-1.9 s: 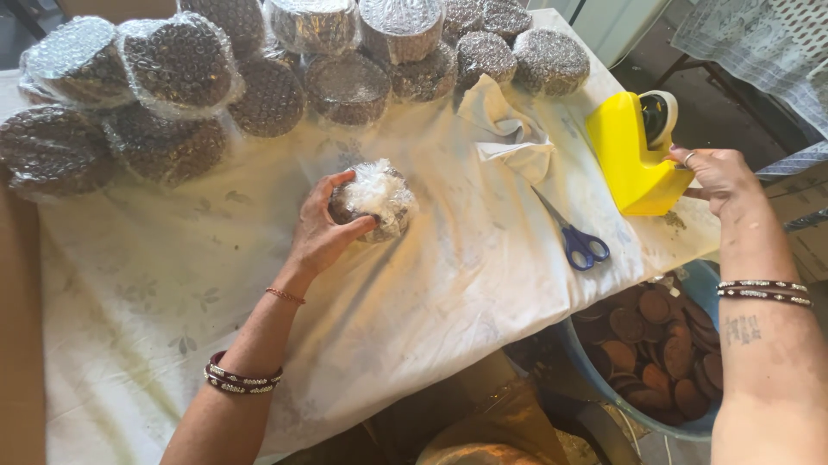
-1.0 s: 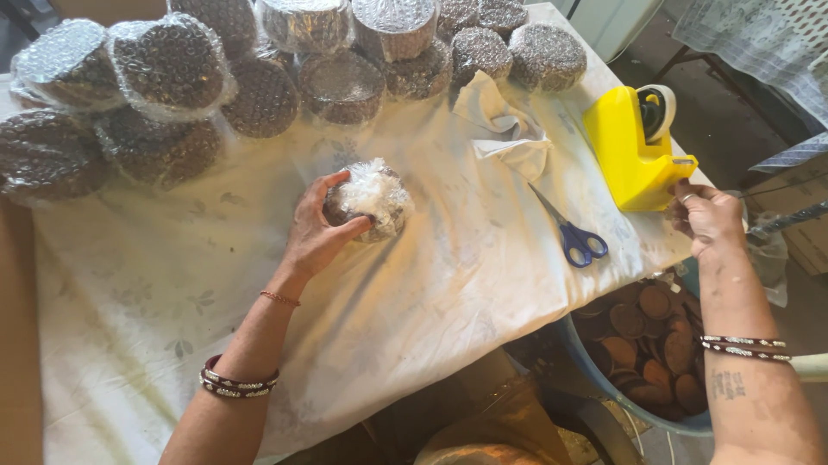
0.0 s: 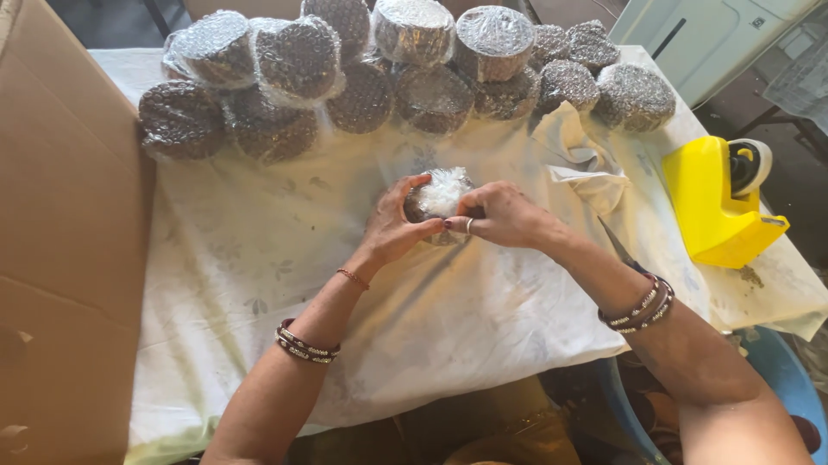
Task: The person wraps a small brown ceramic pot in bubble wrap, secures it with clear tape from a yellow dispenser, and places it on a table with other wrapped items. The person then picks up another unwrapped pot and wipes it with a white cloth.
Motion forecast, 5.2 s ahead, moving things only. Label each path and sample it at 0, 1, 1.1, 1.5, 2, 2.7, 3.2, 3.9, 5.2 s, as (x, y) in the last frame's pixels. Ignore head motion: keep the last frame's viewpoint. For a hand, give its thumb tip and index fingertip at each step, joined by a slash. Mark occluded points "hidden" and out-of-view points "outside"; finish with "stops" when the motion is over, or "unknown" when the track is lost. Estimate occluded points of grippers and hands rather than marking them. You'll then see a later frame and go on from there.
small bubble-wrapped pot: (440, 204) (444, 204) (444, 204) (444, 202) (448, 203) (456, 193) (437, 189) (441, 182) (564, 43)
strip of clear tape: (453, 213) (452, 211) (453, 209) (460, 210) (477, 187) hidden hidden hidden hidden
left hand: (442, 226)/(427, 177) (438, 223)/(430, 173) (439, 223)/(430, 174) (439, 222)/(431, 174) (440, 222)/(430, 174) (456, 234)/(449, 170) (385, 164)/(418, 163) (423, 187)/(416, 170) (448, 218)/(439, 182)
right hand: (451, 226)/(462, 221) (453, 222)/(463, 218) (452, 223)/(467, 218) (454, 224)/(491, 213) (484, 177)/(489, 194) (488, 164)/(468, 180) (478, 186)/(457, 162) (474, 186)/(455, 172) (581, 40)/(581, 57)

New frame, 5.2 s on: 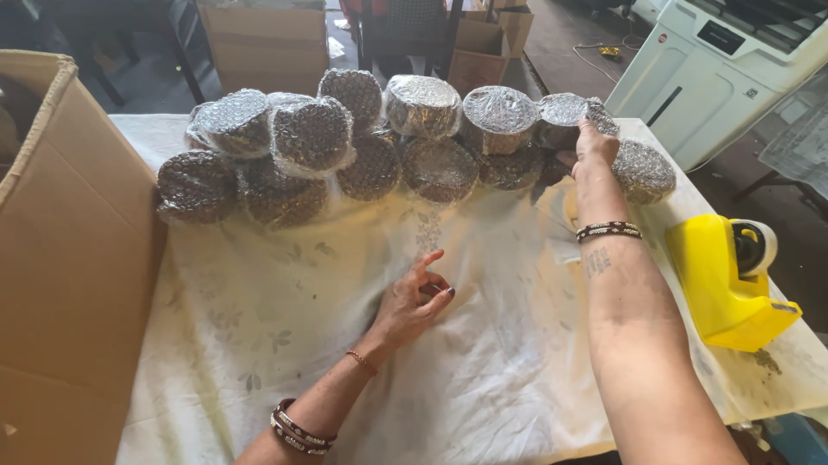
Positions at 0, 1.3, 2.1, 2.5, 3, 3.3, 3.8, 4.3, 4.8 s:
white wiping cloth: (563, 220) (580, 224) (494, 286) (440, 275) (439, 275) (428, 287) (434, 320) (438, 325) (441, 327)
left hand: (449, 293)/(440, 254) (454, 293)/(451, 260) (464, 313)/(448, 251) (415, 261)/(409, 252) (425, 273)/(426, 250) (422, 271)/(415, 251) (400, 273)/(399, 240) (280, 274)/(276, 242) outside
right hand: (582, 115)/(583, 129) (575, 198)/(583, 191) (474, 262)/(463, 246) (464, 249)/(458, 231) (447, 256)/(444, 238) (410, 314)/(409, 271) (423, 296)/(414, 262) (423, 298)/(413, 269) (420, 302)/(413, 272)

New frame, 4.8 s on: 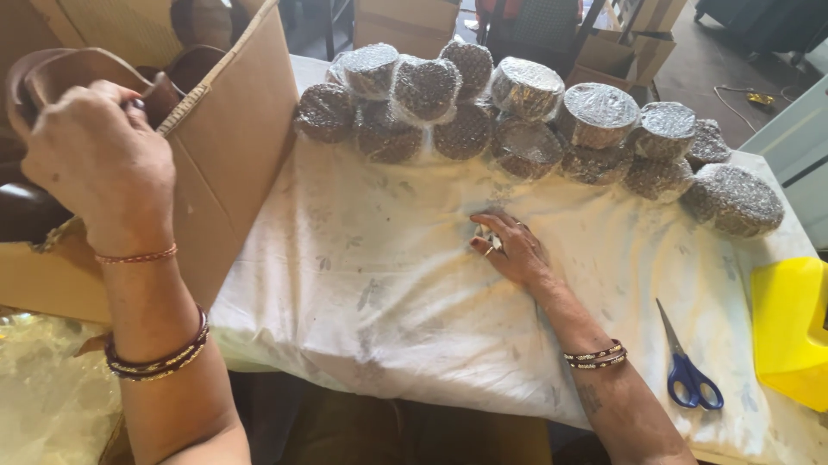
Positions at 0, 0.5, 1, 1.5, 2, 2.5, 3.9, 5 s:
white wiping cloth: (488, 238) (493, 240) (570, 201) (550, 225) (536, 215) (519, 202) (530, 206) hidden
small brown ceramic pot: (149, 103) (450, 147) (509, 217) (523, 219) (524, 229) (536, 225) (521, 246) (524, 238)
left hand: (129, 104)/(126, 99) (413, 141)/(432, 126) (488, 200)/(497, 209) (501, 210)/(506, 225) (508, 227)/(514, 234) (518, 265)/(527, 233) (525, 276)/(514, 261) (535, 263)/(528, 207)
right hand: (474, 243)/(475, 218) (479, 247)/(481, 221) (565, 191)/(576, 180) (555, 193)/(536, 186) (542, 200)/(538, 188) (495, 231)/(496, 220) (541, 201)/(530, 200) (550, 208)/(551, 212)

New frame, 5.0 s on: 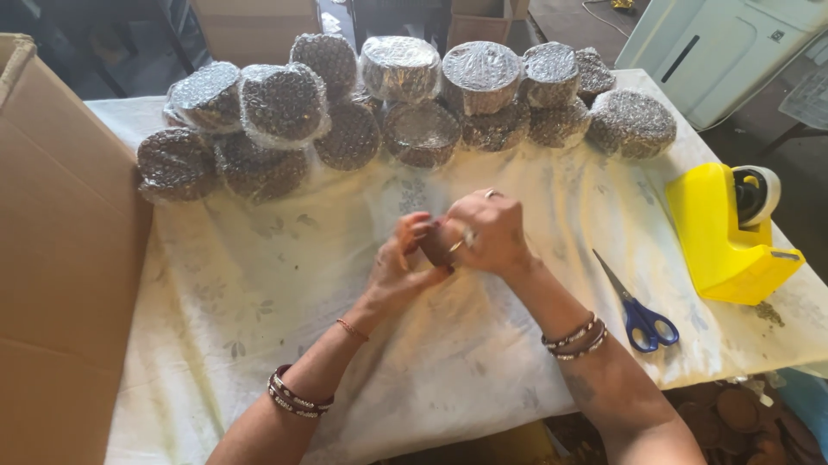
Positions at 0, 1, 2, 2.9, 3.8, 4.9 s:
white wiping cloth: hidden hidden (447, 199) (458, 207) (448, 199) (426, 230)
left hand: (453, 274)/(428, 213) (449, 273)/(436, 256) (450, 272)/(434, 265) (449, 271)/(442, 241) (449, 270)/(441, 261) (450, 278)/(443, 266)
right hand: (449, 212)/(452, 213) (399, 251)/(401, 242) (454, 189)/(446, 193) (457, 186)/(447, 190) (456, 202)/(441, 198) (428, 217)/(427, 209)

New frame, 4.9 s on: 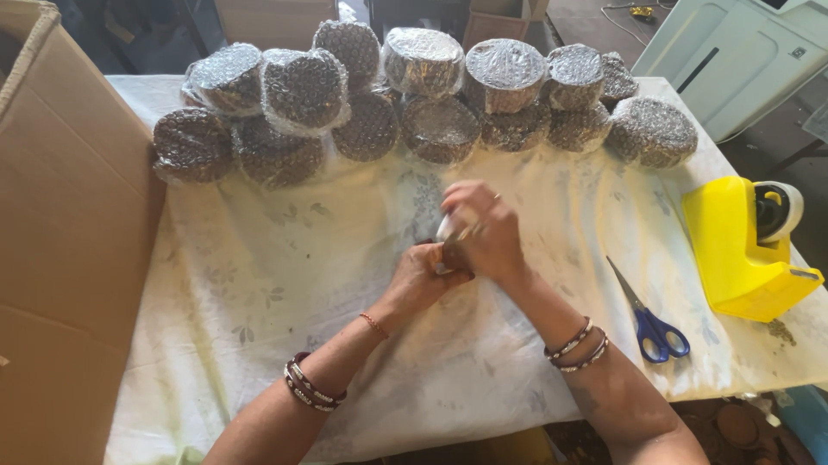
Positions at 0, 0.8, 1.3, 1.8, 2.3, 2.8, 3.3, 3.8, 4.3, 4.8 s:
white wiping cloth: (446, 229) (467, 210) (468, 211) (465, 213) (428, 207) (438, 193) (436, 209) (451, 229) (471, 208) (443, 254)
small brown ceramic pot: (458, 251) (459, 244) (467, 250) (465, 249) (438, 249) (440, 250) (439, 249) (450, 257) (462, 246) (440, 265)
left hand: (466, 278)/(458, 265) (468, 283)/(460, 247) (459, 277)/(458, 268) (460, 274)/(460, 265) (395, 217)/(453, 217) (397, 216)/(451, 214) (416, 228)/(448, 236) (458, 279)/(460, 263) (464, 284)/(464, 265) (470, 276)/(462, 251)
right hand: (450, 215)/(449, 208) (464, 201)/(451, 206) (467, 203)/(459, 204) (464, 203)/(455, 204) (438, 222)/(427, 200) (438, 220)/(430, 194) (436, 230)/(434, 200) (441, 239)/(448, 225) (483, 188)/(462, 198) (432, 246)/(437, 238)

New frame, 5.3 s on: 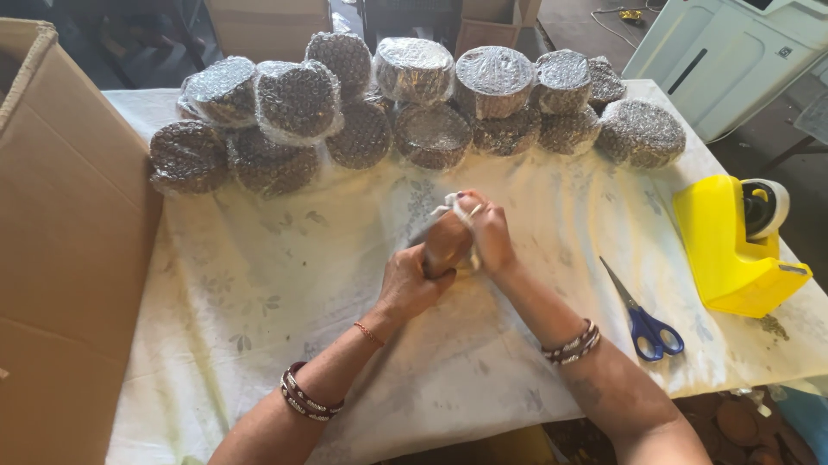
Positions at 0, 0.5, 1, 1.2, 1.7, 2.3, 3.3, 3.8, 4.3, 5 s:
white wiping cloth: (457, 209) (457, 220) (418, 206) (436, 205) (446, 206) (447, 204) (470, 225) (423, 262) (435, 221) (432, 242)
small brown ceramic pot: (444, 243) (437, 238) (420, 243) (424, 236) (432, 241) (438, 243) (440, 243) (422, 233) (413, 244) (408, 234)
left hand: (450, 274)/(446, 258) (457, 269)/(448, 253) (382, 216)/(431, 212) (384, 220)/(425, 203) (399, 221)/(431, 207) (405, 223)/(436, 213) (458, 266)/(444, 214) (391, 229)/(397, 207) (412, 249)/(414, 215) (407, 237)/(398, 200)
right hand: (457, 203)/(448, 204) (459, 200)/(445, 202) (415, 240)/(410, 202) (436, 209)/(435, 177) (444, 207)/(443, 177) (447, 204)/(445, 177) (467, 218)/(470, 215) (416, 265)/(430, 256) (427, 223)/(431, 194) (427, 226)/(423, 207)

